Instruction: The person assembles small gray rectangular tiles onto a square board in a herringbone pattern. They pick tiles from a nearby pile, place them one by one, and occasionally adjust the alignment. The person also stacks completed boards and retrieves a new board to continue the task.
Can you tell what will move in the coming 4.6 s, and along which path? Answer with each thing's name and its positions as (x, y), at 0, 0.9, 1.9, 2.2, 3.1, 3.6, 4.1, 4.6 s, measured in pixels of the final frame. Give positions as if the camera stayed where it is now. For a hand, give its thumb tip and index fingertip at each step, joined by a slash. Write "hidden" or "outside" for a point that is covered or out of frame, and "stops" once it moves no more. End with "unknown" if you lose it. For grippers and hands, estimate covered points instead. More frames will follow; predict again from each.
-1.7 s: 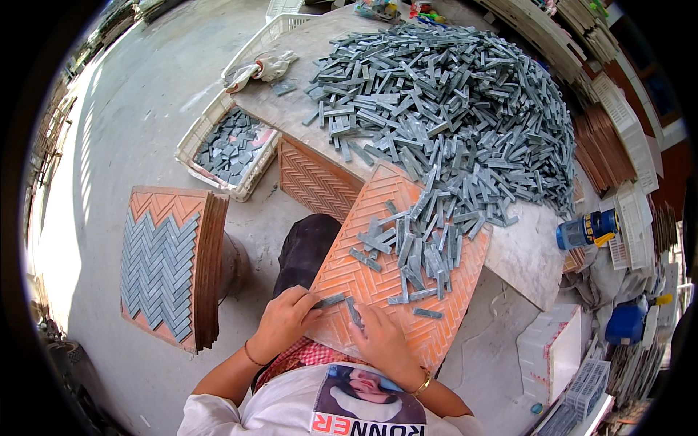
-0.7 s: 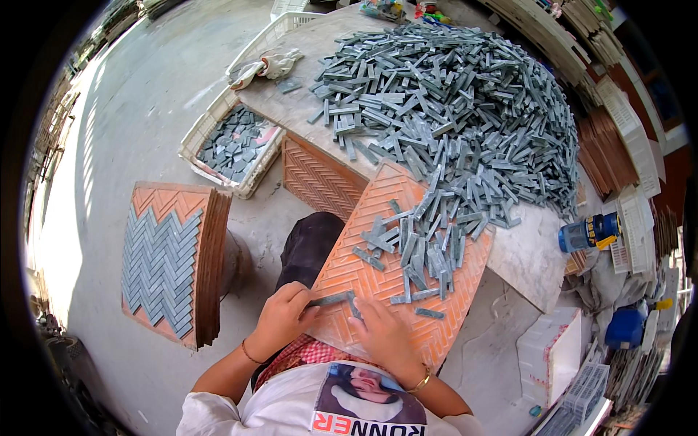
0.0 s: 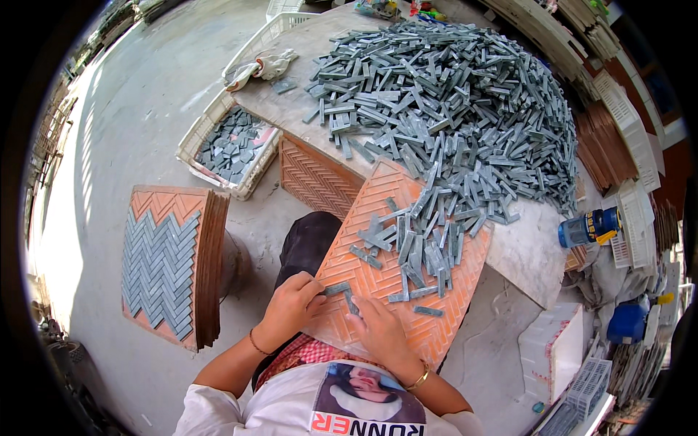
gray rectangular tile: hidden (395, 297) (366, 325) (373, 323) stops
gray rectangular tile: hidden (395, 285) (395, 285) (395, 285) (395, 285) (391, 288) (380, 313) (373, 314)
left hand: (322, 301)/(320, 291) (345, 315)/(349, 303) (332, 320)/(336, 313) (326, 321)/(331, 315) (324, 319)/(325, 312) (346, 335)/(351, 331) (342, 334)/(347, 331) (355, 335)/(363, 315)
right hand: (352, 318)/(357, 299) (400, 307)/(400, 295) (378, 329)/(372, 321) (394, 321)/(395, 308) (387, 325)/(383, 317) (385, 305)/(396, 289) (392, 313)/(389, 305) (405, 297)/(405, 285)

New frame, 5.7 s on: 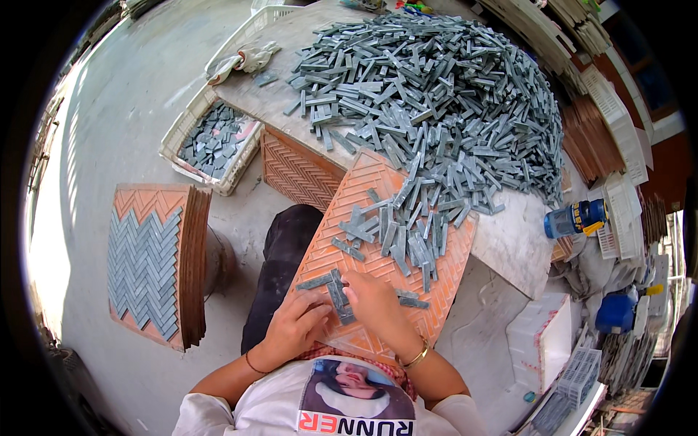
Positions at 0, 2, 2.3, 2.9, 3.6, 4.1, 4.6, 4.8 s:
gray rectangular tile: (348, 250) (321, 272) stops
gray rectangular tile: (357, 232) (357, 232) (351, 231) (325, 258) stops
gray rectangular tile: hidden hidden hidden hidden hidden (356, 236) (351, 246) (342, 259)
left hand: (322, 320)/(329, 309) (308, 286)/(311, 280) (309, 294)/(312, 282) (299, 287)/(302, 278) (303, 275)/(306, 266) (305, 275)/(313, 262) (281, 250)/(285, 240) (301, 272)/(304, 263)
right hand: (347, 289)/(347, 278) (337, 268)/(332, 259) (357, 244)/(354, 228) (336, 263)/(326, 250) (345, 258)/(339, 254) (356, 247)/(351, 235) (361, 248)/(356, 236) (358, 256)/(352, 245)

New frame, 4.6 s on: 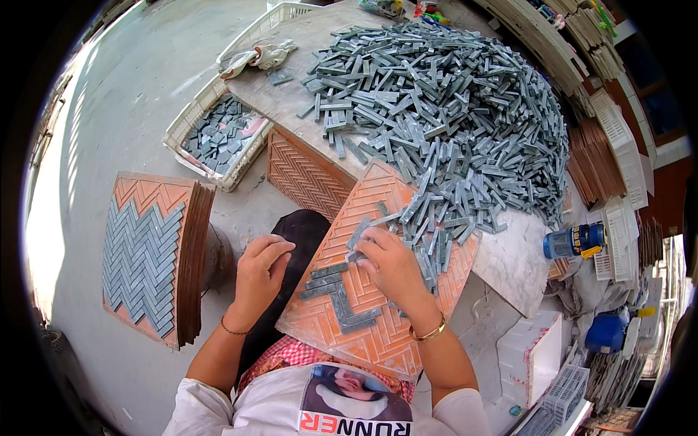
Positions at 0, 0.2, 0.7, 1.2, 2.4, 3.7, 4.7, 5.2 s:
gray rectangular tile: (357, 256) (347, 268) (357, 263) (349, 264) (350, 288) stops
gray rectangular tile: hidden hidden (365, 268) hidden (378, 284) (385, 330) stops
gray rectangular tile: (419, 316) (419, 316) (419, 316) (419, 316) (419, 316) (419, 316) (407, 326) (413, 325)
left hand: (286, 256)/(291, 246) (304, 279)/(308, 270) (342, 280)/(344, 264) (337, 271)/(341, 257) (336, 321)/(353, 304) (325, 320)/(335, 313) (299, 288)/(306, 284) (281, 281)/(288, 277)
right hand: (366, 259)/(362, 247) (362, 266)/(358, 255) (377, 273)/(374, 256) (359, 276)/(361, 261) (377, 288)/(378, 277) (389, 327)/(397, 318) (401, 336)/(410, 324) (367, 332)/(364, 322)

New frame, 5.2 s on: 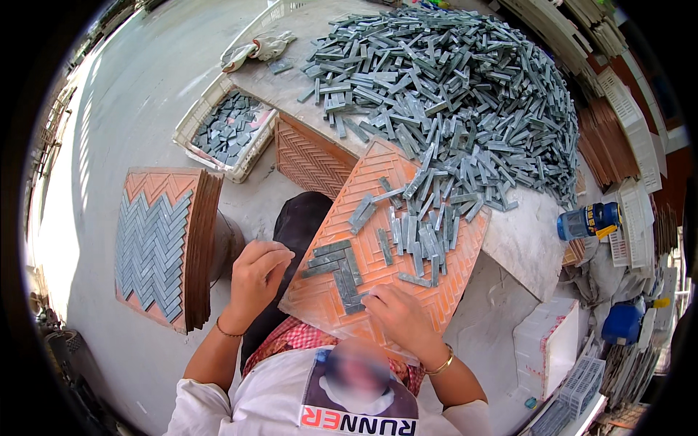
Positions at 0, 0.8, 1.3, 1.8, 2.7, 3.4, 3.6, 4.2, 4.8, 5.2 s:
gray rectangular tile: (417, 304) (433, 297) (418, 294) (415, 297) (404, 277) (395, 300) (393, 300) (385, 289) (384, 300) (384, 300)
gray rectangular tile: (414, 280) (414, 280) (414, 280) (414, 280) (414, 280) (414, 280) (414, 280) (411, 279) (421, 311) (419, 311)
left hand: (284, 260)/(289, 256) outside outside (535, 431)/(532, 420) (339, 304)/(346, 296) (332, 291)/(341, 283) (327, 293)/(336, 286) (373, 335)/(399, 312) (356, 332)/(381, 308) (356, 330)/(379, 308)
right hand: (373, 313)/(369, 303) (432, 301)/(438, 289) (419, 303)/(426, 290) (415, 306)/(417, 291) (399, 285)/(403, 273) (392, 310)/(401, 295) (391, 312)/(399, 296) (415, 291)/(421, 277) (426, 316)/(430, 307) (427, 314)/(425, 304)

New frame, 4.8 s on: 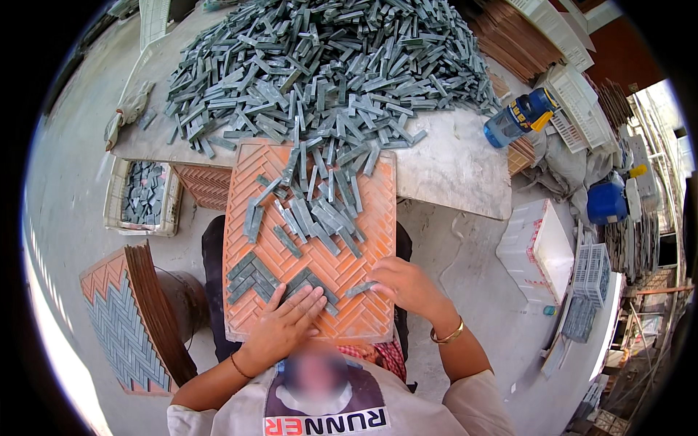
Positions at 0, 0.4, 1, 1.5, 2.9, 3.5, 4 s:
gray rectangular tile: (361, 288) (360, 288) (372, 255) (362, 204) (357, 195) stops
gray rectangular tile: hidden hidden hidden hidden (345, 290) (355, 280) (355, 280)
gray rectangular tile: hidden hidden hidden hidden (353, 230) (359, 227) (358, 298)
left hand: (313, 332)/(323, 299) (312, 330)/(321, 300) (309, 327)/(316, 300) (312, 321)/(320, 294) (310, 326)/(321, 300) (332, 325)/(341, 294) (322, 325)/(331, 295)
right hand: (373, 289)/(372, 278) (374, 286)/(366, 278) (385, 253)/(380, 246) (380, 223)/(383, 212) (362, 284)/(354, 277) (359, 238)/(364, 227) (371, 298)/(369, 285)

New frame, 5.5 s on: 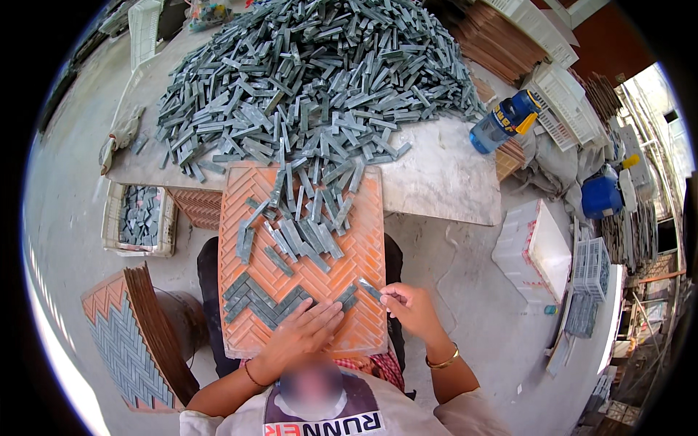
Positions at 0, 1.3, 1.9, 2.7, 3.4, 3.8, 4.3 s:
gray rectangular tile: (371, 290) (364, 309) (370, 314) stops
gray rectangular tile: (329, 241) (329, 241) (334, 242) (366, 302) stops
left hand: (326, 338)/(339, 314) (326, 335)/(337, 310) (349, 338)/(359, 307) unknown
right hand: (381, 299)/(379, 294) (366, 318)/(371, 307) (332, 257)/(343, 244) (379, 307)/(378, 298) (368, 319)/(372, 308) (373, 311)/(376, 300) (374, 307)/(376, 302)

